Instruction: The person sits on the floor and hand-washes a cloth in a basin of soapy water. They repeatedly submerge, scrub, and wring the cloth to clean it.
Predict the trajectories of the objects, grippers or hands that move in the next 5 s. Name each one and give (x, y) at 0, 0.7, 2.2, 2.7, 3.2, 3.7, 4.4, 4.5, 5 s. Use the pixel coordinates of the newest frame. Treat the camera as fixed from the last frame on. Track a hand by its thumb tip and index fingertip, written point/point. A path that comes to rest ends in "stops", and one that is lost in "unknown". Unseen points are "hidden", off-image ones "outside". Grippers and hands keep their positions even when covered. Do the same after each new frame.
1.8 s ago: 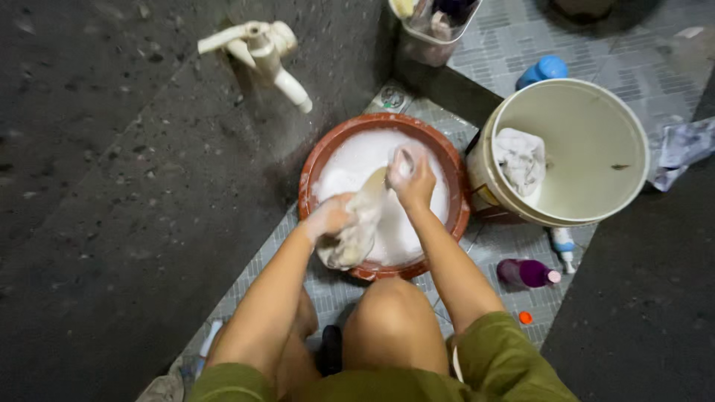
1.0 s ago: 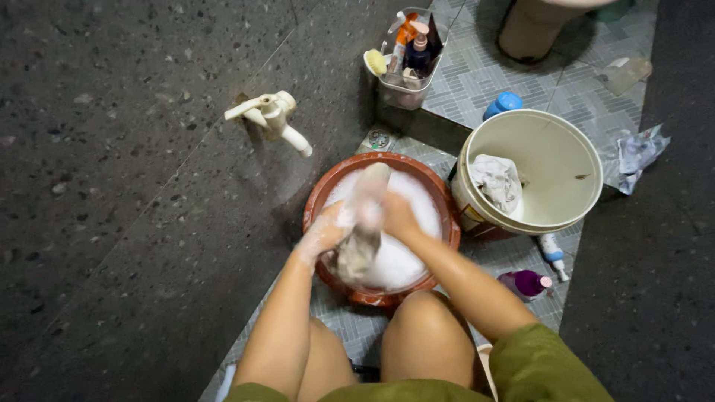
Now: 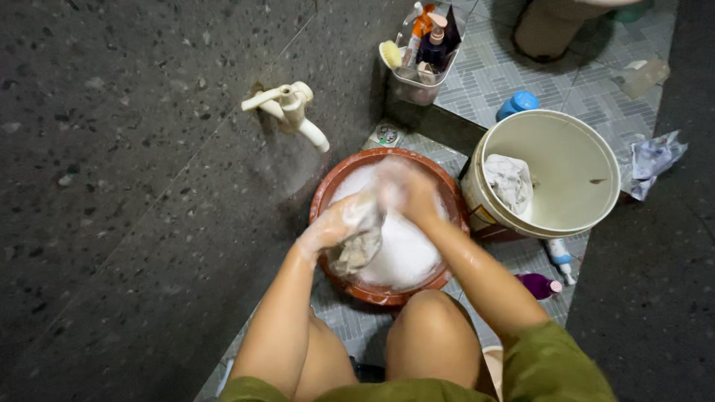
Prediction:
beige cloth cap: (357, 240) (367, 230) (366, 201) (370, 203) (368, 220) (370, 210) (386, 199) (387, 212) (352, 256)
white scrub brush with loop handle: (390, 186) (411, 162) (357, 218) (402, 161) (366, 191) (404, 156) (424, 178) (419, 187) (424, 204)
left hand: (365, 225)/(372, 207) (369, 228)/(380, 201) (343, 183)/(363, 192) (344, 188)/(357, 183) (351, 188)/(363, 181) (356, 192)/(365, 189) (354, 194)/(368, 185) (363, 212)/(371, 199) (318, 215)/(310, 213)
right hand: (384, 188)/(387, 169) (398, 168)/(405, 151) (365, 201)/(368, 186) (385, 162)/(393, 148) (376, 177)/(383, 154) (395, 156)/(403, 136) (436, 168)/(418, 148) (424, 177)/(411, 158) (417, 194)/(425, 191)

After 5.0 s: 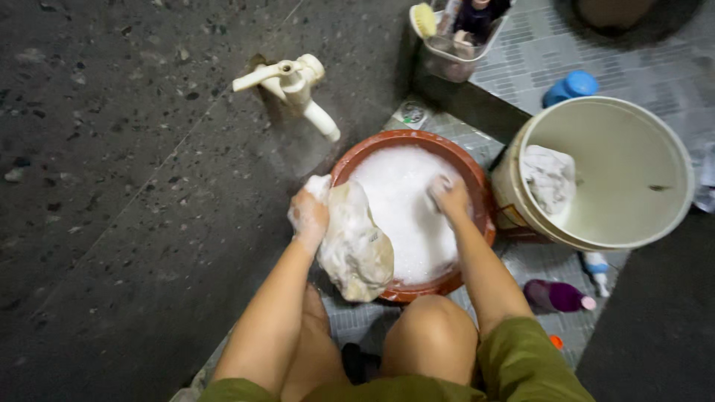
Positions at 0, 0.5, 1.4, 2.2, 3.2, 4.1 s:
beige cloth cap: (353, 243) (352, 239) (394, 209) (386, 184) (365, 171) (373, 202)
white scrub brush with loop handle: (438, 192) (432, 188) (413, 175) (417, 151) (361, 209) (397, 153)
left hand: (320, 197)/(311, 193) (343, 214)/(340, 212) (384, 167)/(391, 165) (354, 158)/(363, 152) (332, 155)/(340, 149) (338, 156)/(347, 155)
right hand: (431, 181)/(441, 178) (433, 220)/(444, 213) (409, 174)/(418, 156) (401, 140)/(412, 127) (362, 196)/(365, 176) (400, 146)/(397, 138)

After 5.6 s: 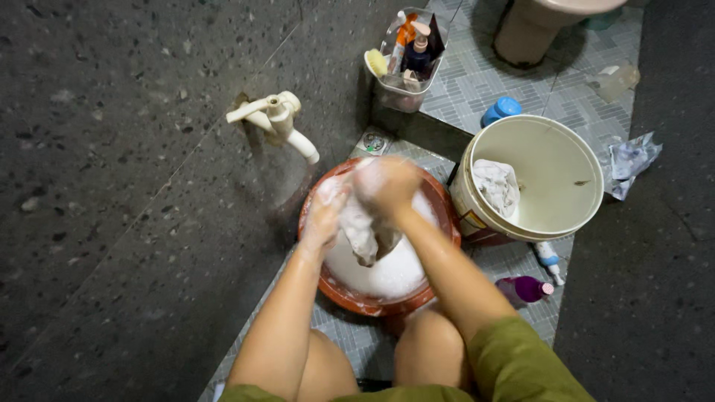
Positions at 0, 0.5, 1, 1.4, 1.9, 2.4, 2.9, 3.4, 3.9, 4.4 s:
beige cloth cap: (363, 226) (357, 228) (364, 208) (365, 203) (367, 215) (356, 223) (379, 193) (375, 210) (379, 221) (358, 219)
white scrub brush with loop handle: (370, 181) (337, 195) (382, 154) (388, 160) (384, 171) (360, 172) (336, 198) (406, 165) (387, 160) (346, 164)
left hand: (349, 190)/(354, 176) (338, 188)/(346, 174) (340, 187)/(347, 172) (338, 187)/(345, 175) (337, 188)/(347, 175) (336, 189)/(341, 178) (324, 182)/(338, 177) (332, 195)/(334, 177) (360, 239)/(356, 234) (361, 241)/(359, 235)
right hand: (365, 156)/(381, 167) (345, 187)/(344, 180) (368, 160)/(382, 147) (384, 158)/(400, 149) (373, 173)/(386, 153) (352, 182)/(363, 157) (340, 199)/(345, 177) (407, 159)/(404, 147) (379, 168)/(393, 150) (344, 173)/(352, 152)

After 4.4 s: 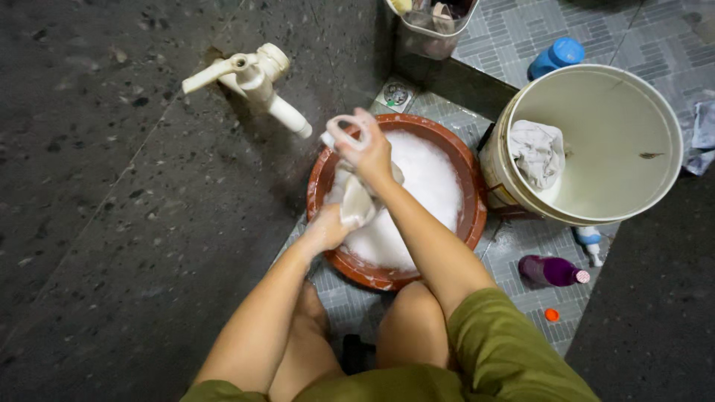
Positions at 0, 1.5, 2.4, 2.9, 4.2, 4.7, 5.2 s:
beige cloth cap: (357, 197) (355, 195) (389, 172) (337, 179) (364, 174) (349, 185) (372, 182)
white scrub brush with loop handle: (345, 133) (373, 190) (360, 198) (359, 182) (322, 212) (388, 162) (331, 216)
left hand: (360, 221)/(360, 213) (348, 218)/(349, 215) (352, 201)/(358, 183) (333, 207)/(339, 193) (319, 205)/(325, 176) (329, 214)/(332, 193) (331, 215)/(333, 214)
right hand: (342, 143)/(352, 118) (359, 194)/(385, 160) (353, 186)/(357, 166) (340, 179)/(340, 166) (317, 217)/(315, 190) (366, 153)/(379, 134) (330, 195)/(335, 179)

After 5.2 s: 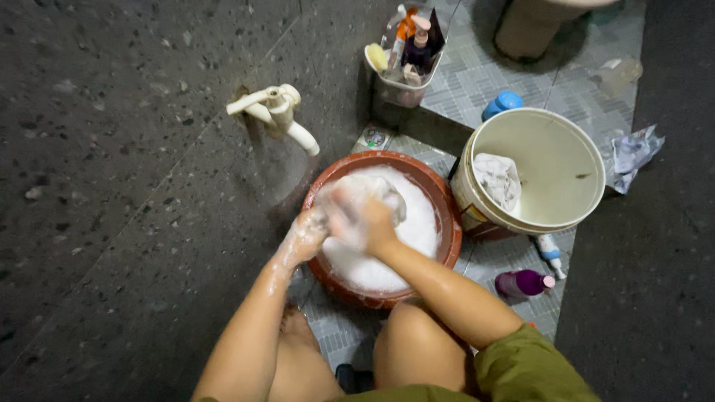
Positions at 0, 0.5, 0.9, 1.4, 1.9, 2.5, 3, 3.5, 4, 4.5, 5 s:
beige cloth cap: (369, 197) (353, 206) (351, 201) (360, 193) (352, 219) (346, 211) (361, 192) (356, 218) (352, 226) (354, 224) (351, 200)
white scrub brush with loop handle: (343, 217) (378, 173) (383, 177) (341, 224) (373, 198) (374, 191) (350, 217) (379, 187) (378, 213) (374, 184) (335, 239)
left hand: (334, 227)/(335, 226) (334, 227)/(337, 211) (340, 227)/(344, 214) (331, 223)/(337, 200) (341, 235)/(346, 214) (332, 227)/(336, 204) (332, 224)/(336, 211) (332, 230)/(336, 210) (337, 221)/(336, 216) (346, 228)/(348, 209) (331, 225)/(334, 206)
right hand: (342, 199)/(345, 185) (367, 164)/(374, 151) (367, 168)/(376, 155) (348, 201)/(352, 194) (361, 189)/(368, 173) (357, 186)/(367, 164) (345, 205)/(354, 176) (367, 175)/(373, 172) (386, 211)/(371, 184) (364, 180)/(377, 159) (332, 225)/(326, 212)

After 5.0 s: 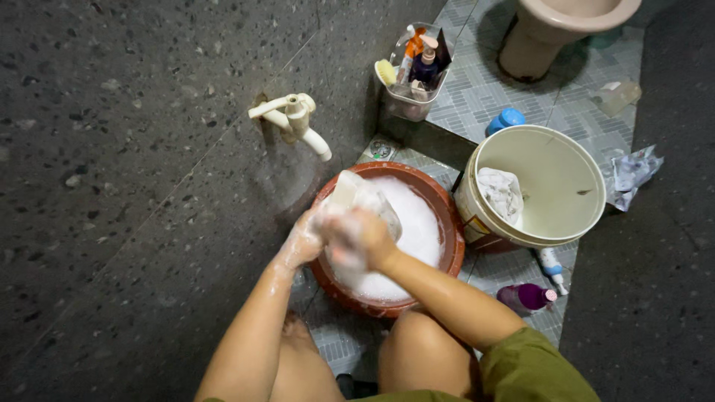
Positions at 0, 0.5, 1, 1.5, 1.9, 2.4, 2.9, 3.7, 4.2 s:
beige cloth cap: (360, 204) (351, 218) (349, 214) (380, 203) (371, 213) (356, 203) (358, 208) (358, 205) (357, 201)
white scrub brush with loop handle: (344, 240) (383, 186) (388, 195) (429, 189) (410, 188) (378, 208) (384, 209) (386, 208) (382, 204)
left hand: (340, 227)/(343, 209) (334, 227)/(338, 199) (314, 180)/(314, 168) (362, 221)/(368, 195) (366, 211)/(378, 201) (347, 196)/(369, 191) (349, 196)/(372, 195) (346, 195)/(373, 192) (343, 192)/(365, 184)
right hand: (341, 227)/(337, 214) (376, 188)/(384, 163) (398, 192)/(377, 168) (439, 193)/(433, 160) (402, 184)/(401, 176) (374, 195)/(368, 187) (377, 200)/(373, 195) (374, 205)/(371, 193) (370, 204)/(368, 197)

